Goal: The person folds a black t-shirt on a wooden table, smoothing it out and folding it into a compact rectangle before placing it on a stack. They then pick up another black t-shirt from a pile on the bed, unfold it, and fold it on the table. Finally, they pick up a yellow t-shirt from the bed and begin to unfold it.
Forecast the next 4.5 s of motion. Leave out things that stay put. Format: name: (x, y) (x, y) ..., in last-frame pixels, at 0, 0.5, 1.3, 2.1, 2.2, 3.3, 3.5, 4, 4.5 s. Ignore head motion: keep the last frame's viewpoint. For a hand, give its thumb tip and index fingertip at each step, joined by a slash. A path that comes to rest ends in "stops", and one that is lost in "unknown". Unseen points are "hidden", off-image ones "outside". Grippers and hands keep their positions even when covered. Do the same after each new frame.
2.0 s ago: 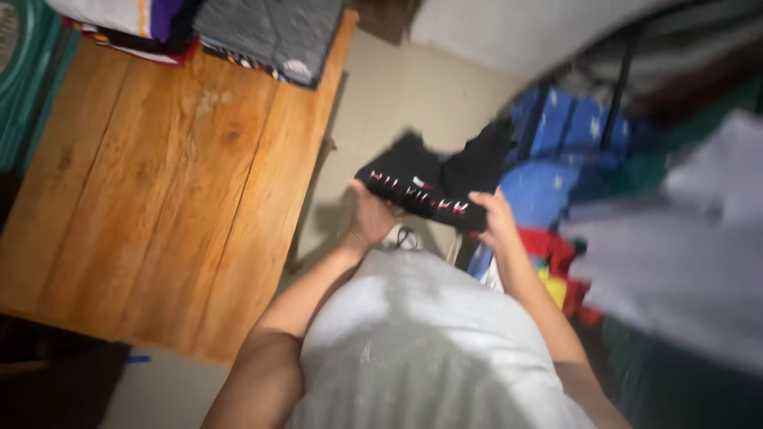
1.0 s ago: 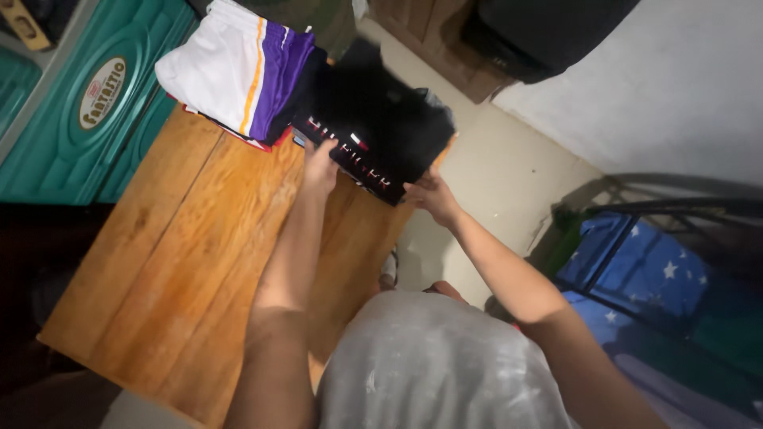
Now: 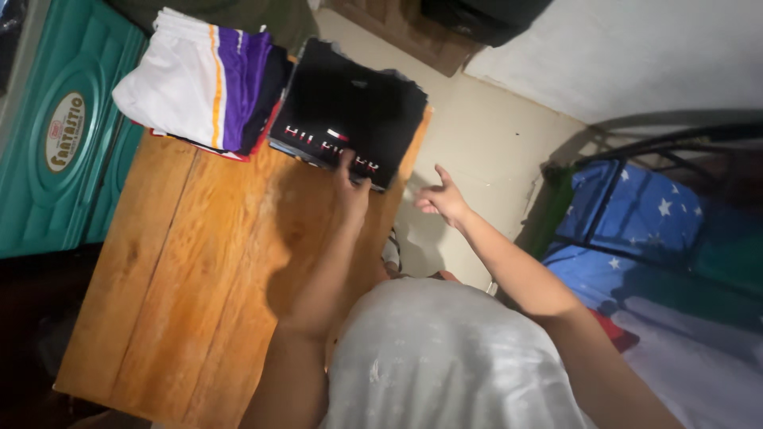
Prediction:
black t-shirt with Hilfiger lettering: (349, 113) (369, 137) stops
left hand: (368, 181)/(349, 153) (428, 277)/(426, 255) (453, 372)/(461, 351) outside/(488, 417) outside outside outside outside outside
right hand: (423, 192)/(439, 167) (526, 300)/(526, 283) outside/(530, 426) outside outside outside outside outside outside

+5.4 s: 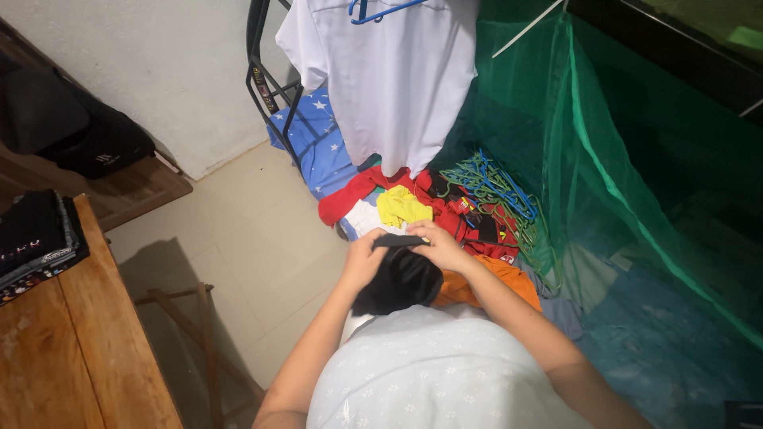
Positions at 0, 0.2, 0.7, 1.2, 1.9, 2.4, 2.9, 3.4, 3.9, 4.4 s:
black t-shirt with blue print: (397, 276) (406, 274) (401, 263) (402, 248) (397, 240) (369, 234) (389, 260) (393, 248) (363, 239) (389, 236)
left hand: (389, 243)/(390, 239) (392, 260)/(388, 251) (371, 224)/(378, 215) (373, 248)/(373, 237) (349, 235)/(347, 225) (359, 217)/(367, 209) (377, 250)/(379, 233) (365, 244)/(374, 228) (381, 246)/(371, 219) (358, 231)/(365, 223)
right hand: (411, 248)/(405, 240) (418, 239)/(405, 230) (421, 244)/(417, 229) (424, 220)/(406, 222) (431, 200)/(405, 208) (399, 229)/(401, 190) (410, 200)/(404, 205) (427, 184)/(427, 185) (402, 213)/(389, 213) (422, 189)/(408, 185)

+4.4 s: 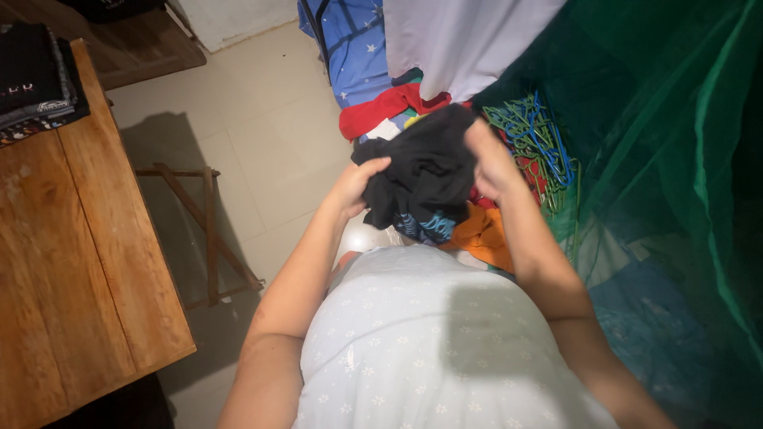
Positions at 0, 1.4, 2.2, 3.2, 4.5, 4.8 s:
black t-shirt with blue print: (420, 176) (327, 195) (142, 335) (154, 288) (255, 282) (275, 287)
left hand: (385, 162)/(395, 153) (243, 235)/(248, 220) (152, 349)/(137, 329) (117, 370)/(107, 360) (234, 230)/(251, 223) (257, 224)/(283, 219)
right hand: (473, 130)/(456, 120) (383, 100)/(381, 99) (129, 273)/(138, 274) (206, 141)/(195, 128) (252, 270)/(229, 235) (253, 248)/(246, 226)

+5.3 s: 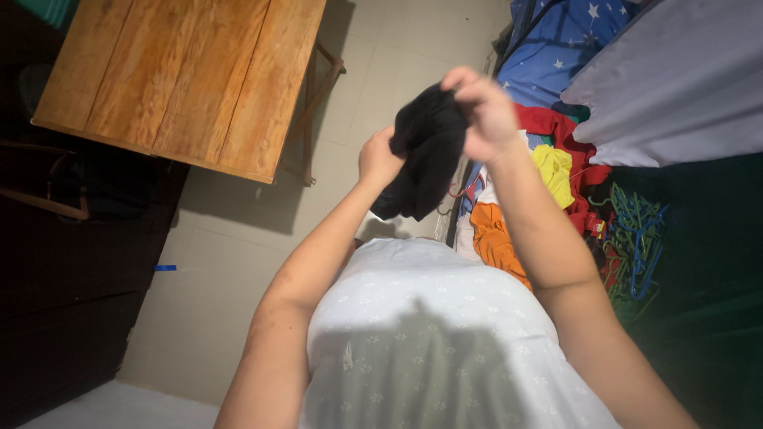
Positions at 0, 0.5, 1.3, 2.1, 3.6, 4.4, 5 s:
black t-shirt with blue print: (426, 153) (371, 182) (415, 165) (418, 155) (428, 156) (418, 162) (399, 157)
left hand: (402, 150)/(402, 128) (389, 149)/(390, 141) (309, 141)/(310, 134) (312, 159)/(312, 148) (323, 185)/(325, 180) (296, 185)/(307, 178) (280, 169)/(270, 168)
right hand: (457, 95)/(449, 81) (436, 170)/(433, 142) (525, 128)/(511, 109) (553, 108)/(544, 112) (556, 118)/(542, 101) (547, 111)/(541, 104) (530, 117)/(534, 113)

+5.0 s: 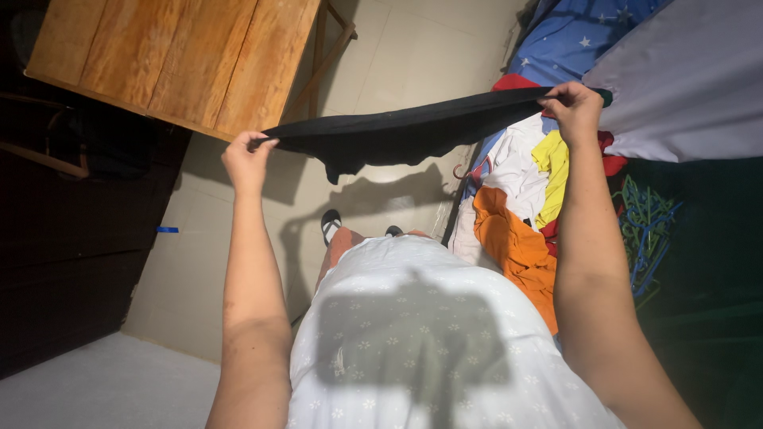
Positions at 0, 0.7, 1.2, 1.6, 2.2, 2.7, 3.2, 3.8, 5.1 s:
black t-shirt with blue print: (399, 135) (352, 145) (190, 153) (131, 70) (157, 10) outside outside outside outside
left hand: (274, 140)/(264, 138) (238, 129)/(243, 119) (173, 151)/(166, 132) (57, 167)/(46, 151) outside (126, 1)/outside outside (74, 35)/(80, 13) outside
right hand: (544, 100)/(549, 96) (450, 85)/(455, 78) (126, 110)/(139, 113) outside outside outside (311, 30)/(318, 31) (277, 70)/(283, 72) outside

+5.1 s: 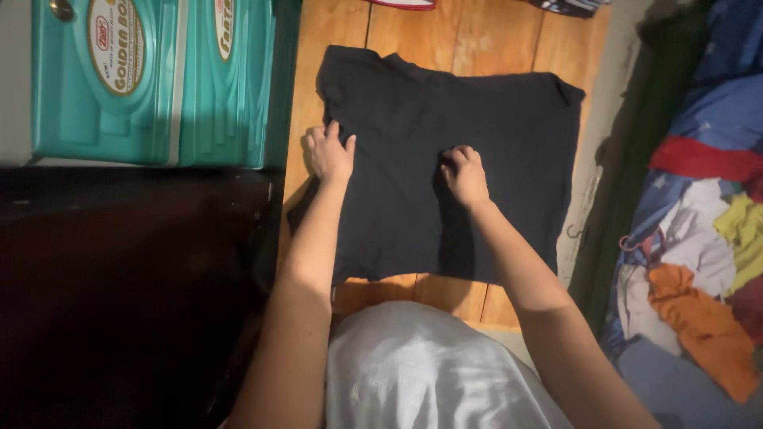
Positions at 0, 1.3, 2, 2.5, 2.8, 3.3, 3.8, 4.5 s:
black t-shirt with blue print: (435, 173) (444, 168) (445, 155) (443, 155) (447, 154) (442, 143) (452, 146) (452, 146)
left hand: (352, 140)/(335, 124) (397, 57)/(391, 51) (379, 84)/(351, 57) (373, 86)/(359, 56) (372, 85)/(360, 55) (377, 80)/(355, 49) (424, 88)/(421, 58) (369, 181)/(361, 156)
right hand: (445, 167)/(446, 155) (590, 77)/(588, 82) (506, 105)/(528, 76) (411, 26)/(406, 21) (358, 24)/(360, 1) (366, 32)/outside (536, 100)/(551, 81) (462, 192)/(480, 160)

